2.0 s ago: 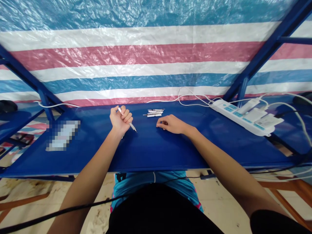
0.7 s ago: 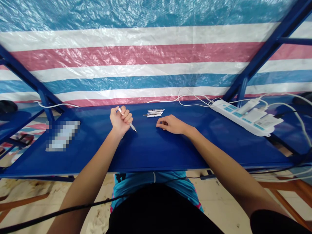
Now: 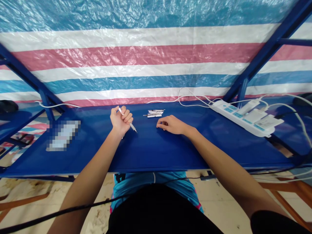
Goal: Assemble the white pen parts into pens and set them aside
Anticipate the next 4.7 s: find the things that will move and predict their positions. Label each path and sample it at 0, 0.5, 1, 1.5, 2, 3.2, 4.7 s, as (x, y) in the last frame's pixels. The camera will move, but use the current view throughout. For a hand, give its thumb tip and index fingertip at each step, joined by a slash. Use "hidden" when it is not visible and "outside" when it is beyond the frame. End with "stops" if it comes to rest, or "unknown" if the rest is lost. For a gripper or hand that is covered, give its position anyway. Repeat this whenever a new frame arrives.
left hand: (120, 105)/(118, 114) (120, 104)/(118, 114) (121, 106)/(119, 114) (121, 105)/(120, 114) (123, 104)/(121, 113) (119, 104)/(117, 113) (135, 120)/(137, 117)

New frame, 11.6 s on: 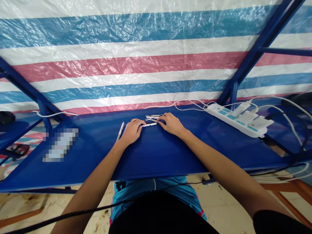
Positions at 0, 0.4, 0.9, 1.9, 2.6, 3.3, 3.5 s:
left hand: (140, 126)/(147, 126) (145, 128)/(146, 129) (144, 128)/(146, 129) (144, 124)/(148, 117) (143, 124)/(147, 124) stops
right hand: (158, 122)/(154, 121) (159, 123)/(155, 121) (160, 123)/(155, 123) (148, 127)/(148, 119) (153, 123)/(152, 121) (158, 121)/(150, 122) (157, 122)/(150, 123)

